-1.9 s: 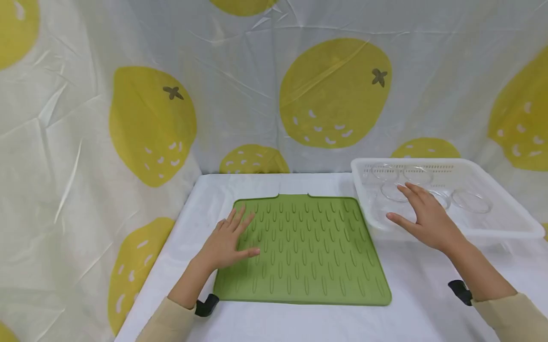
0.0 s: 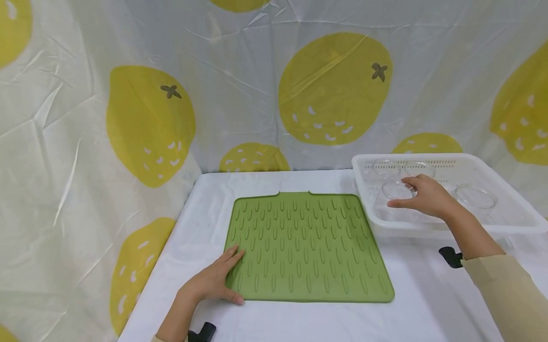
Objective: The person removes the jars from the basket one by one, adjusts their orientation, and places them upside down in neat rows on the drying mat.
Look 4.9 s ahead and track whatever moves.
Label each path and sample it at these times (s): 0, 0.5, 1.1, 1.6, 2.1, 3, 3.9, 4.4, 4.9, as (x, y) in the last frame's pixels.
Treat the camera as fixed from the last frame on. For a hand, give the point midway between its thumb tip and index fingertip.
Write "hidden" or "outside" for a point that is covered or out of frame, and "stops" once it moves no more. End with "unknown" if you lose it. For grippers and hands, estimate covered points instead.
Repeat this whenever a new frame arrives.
clear glass jar: (393, 199) (393, 197) (398, 192) (395, 189) (390, 186) (363, 197) (338, 216) (328, 225) (322, 233)
right hand: (403, 194) (405, 189) (412, 179) (410, 173) (404, 169) (376, 183) (347, 201) (336, 211) (330, 219)

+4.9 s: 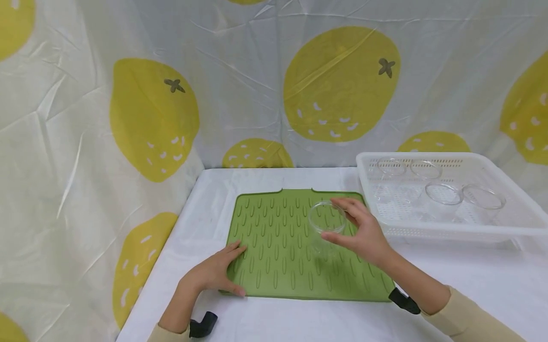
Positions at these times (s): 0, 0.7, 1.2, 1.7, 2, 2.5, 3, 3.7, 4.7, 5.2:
clear glass jar: (325, 231) (322, 238) (318, 241) (316, 242) (318, 243) (316, 230) stops
left hand: (251, 269) (288, 241) (316, 230) (323, 234) (325, 234) (322, 223) (323, 218) (311, 218) (302, 231) (306, 239)
right hand: (333, 217) (329, 225) (325, 230) (324, 232) (326, 233) (329, 238) (322, 244) (334, 247) (354, 228) (353, 222)

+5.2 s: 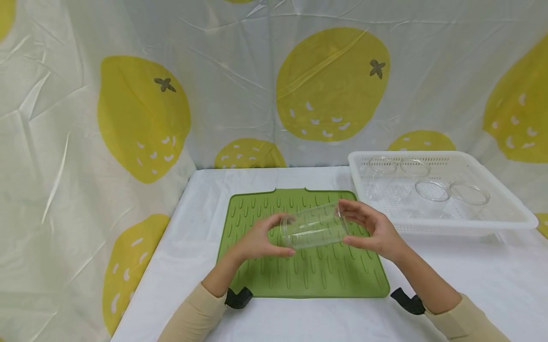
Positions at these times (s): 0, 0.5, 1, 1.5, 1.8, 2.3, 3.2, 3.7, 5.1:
clear glass jar: (314, 226) (316, 226) (319, 227) (321, 227) (323, 228) (323, 228) (318, 227) (305, 218) (277, 198)
left hand: (302, 238) (306, 241) (313, 245) (320, 245) (324, 246) (324, 245) (255, 254) unknown
right hand: (348, 220) (345, 216) (343, 215) (336, 213) (337, 213) (336, 213) (330, 212) (320, 203) (284, 183)

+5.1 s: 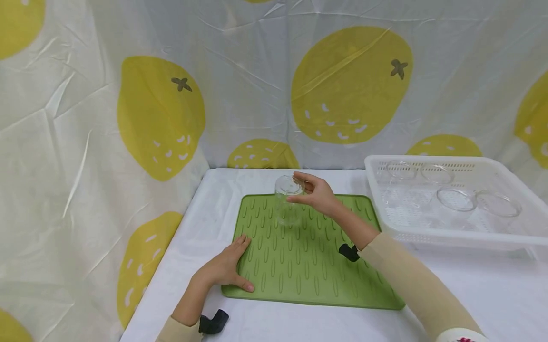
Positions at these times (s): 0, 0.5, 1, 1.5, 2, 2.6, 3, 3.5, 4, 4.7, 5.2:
clear glass jar: (289, 200) (283, 199) stops
right hand: (297, 186) (291, 184) (282, 184) (281, 186) (287, 185) (303, 182) (319, 189) (350, 193) (375, 201) (422, 203) (464, 202)

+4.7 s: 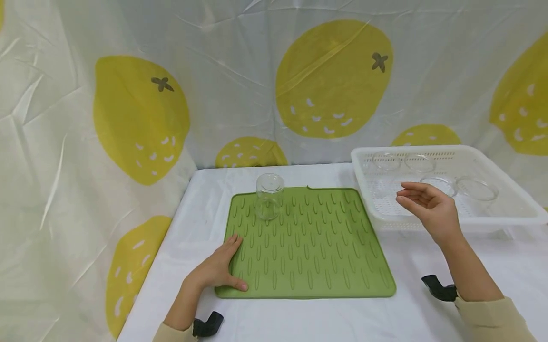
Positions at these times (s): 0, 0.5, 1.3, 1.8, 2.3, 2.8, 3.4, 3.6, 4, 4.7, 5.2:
clear glass jar: (432, 196) (432, 196) (432, 196) (432, 196) (433, 196) (434, 196) (436, 196) (440, 194) (442, 191) (438, 186) (427, 187)
right hand: (407, 193) (446, 190) (461, 187) (453, 185) (452, 186) (453, 186) (455, 184) (458, 182) (459, 177) (454, 169) (444, 168)

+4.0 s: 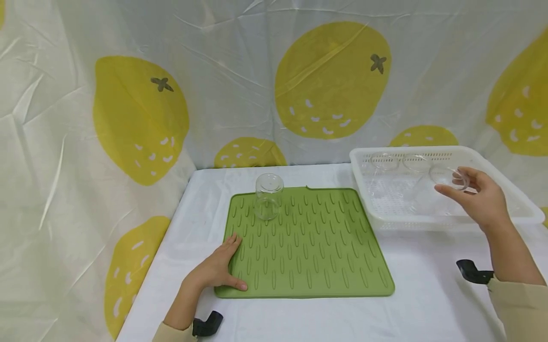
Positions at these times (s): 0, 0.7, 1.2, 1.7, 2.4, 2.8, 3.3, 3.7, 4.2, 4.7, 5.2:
clear glass jar: (439, 191) (436, 186) (424, 187) (407, 191) (375, 200) (358, 210) (339, 226) (329, 238) (326, 248) (325, 254) (324, 255)
right hand: (456, 177) (451, 169) (441, 169) (426, 176) (393, 187) (376, 197) (353, 213) (341, 224) (337, 234) (334, 241) (333, 243)

